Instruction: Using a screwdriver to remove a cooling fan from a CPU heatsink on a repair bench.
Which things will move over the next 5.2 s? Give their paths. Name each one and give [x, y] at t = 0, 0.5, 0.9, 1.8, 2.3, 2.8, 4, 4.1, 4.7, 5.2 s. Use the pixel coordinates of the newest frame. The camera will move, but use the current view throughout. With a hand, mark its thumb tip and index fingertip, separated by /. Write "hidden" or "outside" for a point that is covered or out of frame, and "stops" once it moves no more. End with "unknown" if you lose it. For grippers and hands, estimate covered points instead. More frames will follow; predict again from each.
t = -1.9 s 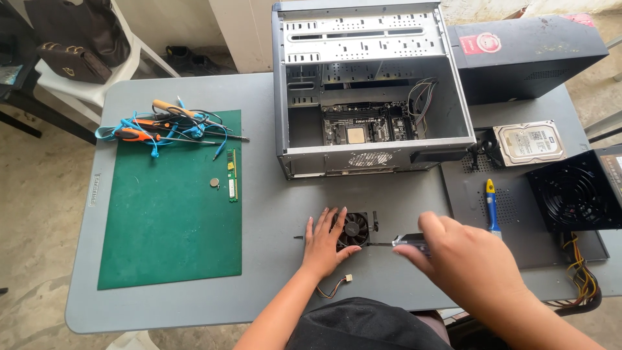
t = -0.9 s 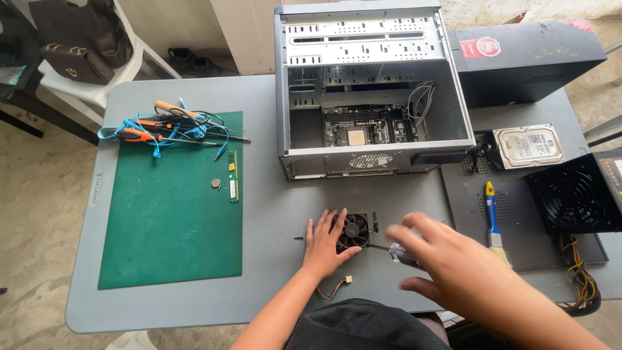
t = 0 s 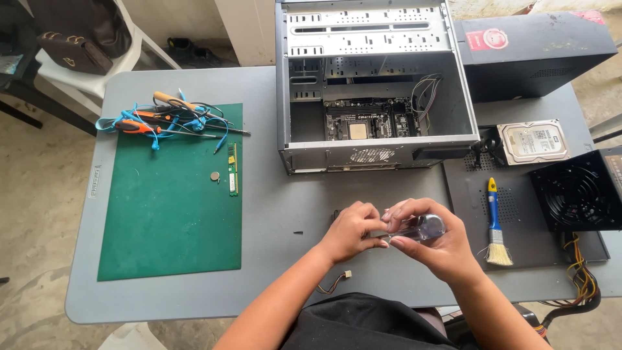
clear-handled screwdriver: [403, 231] [405, 235] [404, 232] [407, 235] [407, 234] [402, 236] [393, 240] [396, 239] [399, 240] [390, 237]
right hand: [389, 239]/[398, 219] [387, 242]/[392, 225] [388, 242]/[391, 226] [390, 242]/[391, 230] [392, 238]/[390, 228] [384, 247]/[385, 233] [382, 255]/[381, 233] [386, 249]/[385, 229] [379, 252]/[380, 232] [373, 250]/[379, 231]

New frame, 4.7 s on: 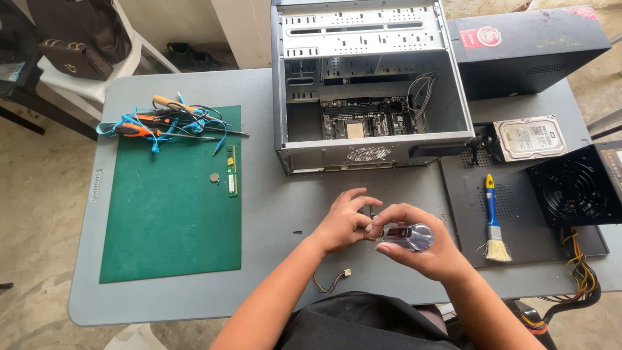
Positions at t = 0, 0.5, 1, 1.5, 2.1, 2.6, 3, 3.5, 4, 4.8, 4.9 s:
clear-handled screwdriver: [394, 234] [385, 232] [395, 224] [407, 210] [371, 201] [345, 200] [333, 193] [334, 196] [343, 201] [348, 207] [347, 212]
left hand: [373, 239]/[371, 234] [379, 244]/[372, 227] [357, 235]/[362, 215] [351, 240]/[338, 193] [351, 259]/[343, 210] stops
right hand: [375, 246]/[375, 227] [369, 245]/[374, 226] [390, 226]/[388, 215] [423, 206]/[419, 199] [383, 187]/[380, 187] [347, 199]/[356, 181] [343, 188]/[328, 178] [348, 190]/[340, 200] [348, 204]/[364, 188] [355, 225]/[358, 189] [362, 224]/[356, 201]

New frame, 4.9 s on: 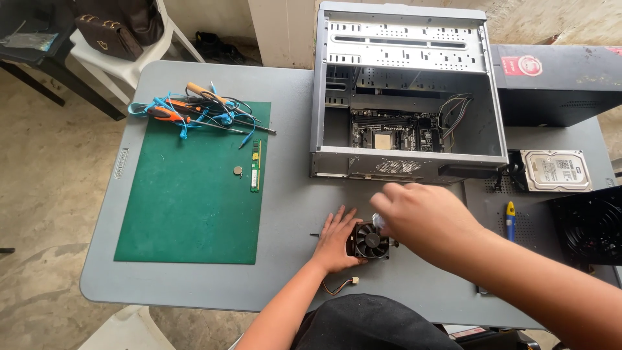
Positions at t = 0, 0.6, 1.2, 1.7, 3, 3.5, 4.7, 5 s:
clear-handled screwdriver: [379, 221] [376, 219] [374, 212] [383, 206] [379, 204] stops
left hand: [367, 264]/[362, 221] [369, 230]/[374, 224] [370, 223]/[365, 223] [378, 227]/[366, 216] [367, 256]/[356, 226] stops
right hand: [392, 235]/[390, 212] [393, 226]/[381, 209] [376, 263]/[371, 224] [388, 228]/[405, 174] [397, 194]/[375, 180] [398, 192]/[377, 168] [398, 187]/[379, 171] [401, 186]/[379, 170]

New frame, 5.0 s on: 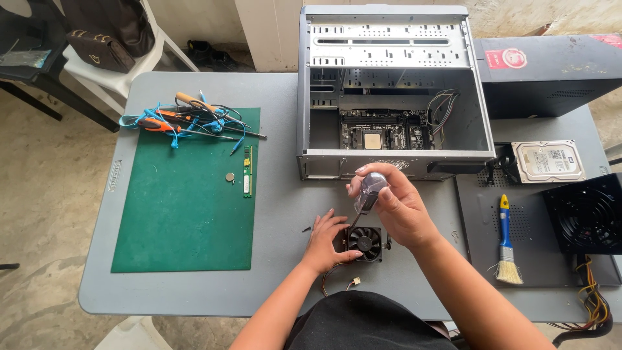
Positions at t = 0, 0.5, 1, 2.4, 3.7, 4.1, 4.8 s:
clear-handled screwdriver: [363, 204] [375, 203] [370, 204] [419, 205] [404, 212] [404, 214] [413, 213]
small black screw: hidden [351, 229] [351, 230] hidden [313, 236] stops
left hand: [361, 257]/[350, 228] [357, 234]/[353, 223] [356, 235]/[351, 225] [311, 228]/[305, 215] [380, 242]/[383, 210] [396, 228]/[388, 221] [397, 232]/[390, 224]
right hand: [383, 188]/[361, 173] [406, 185]/[380, 169] [395, 185]/[373, 169] [476, 173]/[436, 187] [445, 193]/[403, 162] [408, 226]/[399, 171] [394, 213]/[394, 187]

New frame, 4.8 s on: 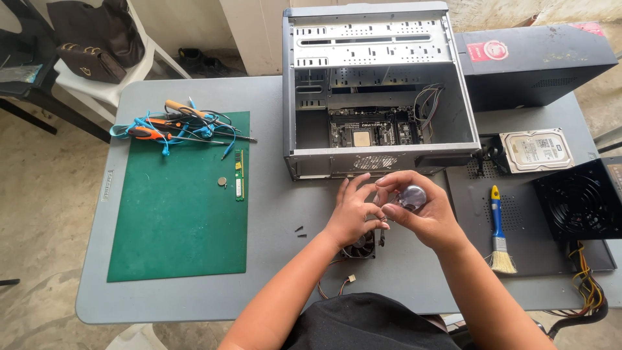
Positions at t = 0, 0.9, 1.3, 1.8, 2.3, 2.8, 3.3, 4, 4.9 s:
left hand: [388, 227]/[381, 220] [391, 226]/[384, 219] [389, 226]/[383, 219] [390, 223]/[383, 217] [390, 226]/[383, 220] [383, 225]/[379, 215] [363, 228]/[364, 219] [361, 227]/[363, 218] [372, 229]/[374, 226]
right hand: [378, 208]/[377, 182] [388, 201]/[385, 184] [387, 201]/[384, 186] [390, 201]/[387, 186] [390, 201]/[387, 186] [393, 199]/[390, 186] [392, 200]/[389, 189] [390, 201]/[387, 190] [404, 201]/[401, 189]

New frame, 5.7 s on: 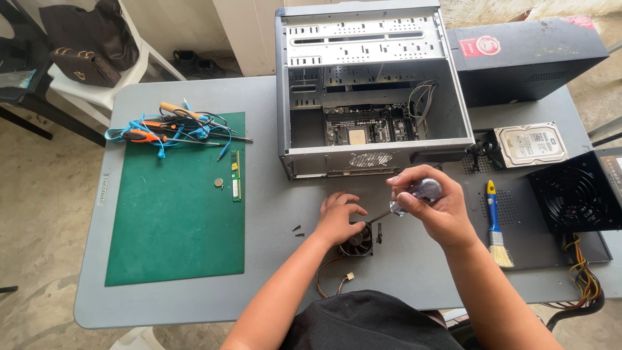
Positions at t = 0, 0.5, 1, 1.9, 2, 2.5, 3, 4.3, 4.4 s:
clear-handled screwdriver: [399, 206] [397, 206] [396, 205] [428, 216] [432, 226] [385, 253] [430, 241] [406, 246] [406, 246]
small black screw: hidden hidden [368, 223] [361, 211] [333, 199] [282, 229] stops
left hand: [362, 224]/[364, 216] [366, 231]/[365, 217] [366, 228]/[366, 218] [356, 209]/[356, 210] [330, 203]/[331, 203] [356, 251]/[333, 213] [349, 256]/[355, 217] stops
right hand: [399, 196]/[395, 184] [396, 196]/[393, 185] [396, 194]/[393, 183] [443, 208]/[440, 199] [429, 213]/[427, 202] [376, 256]/[380, 251] [464, 217]/[465, 229] [450, 244]/[431, 217] [440, 249]/[432, 224]

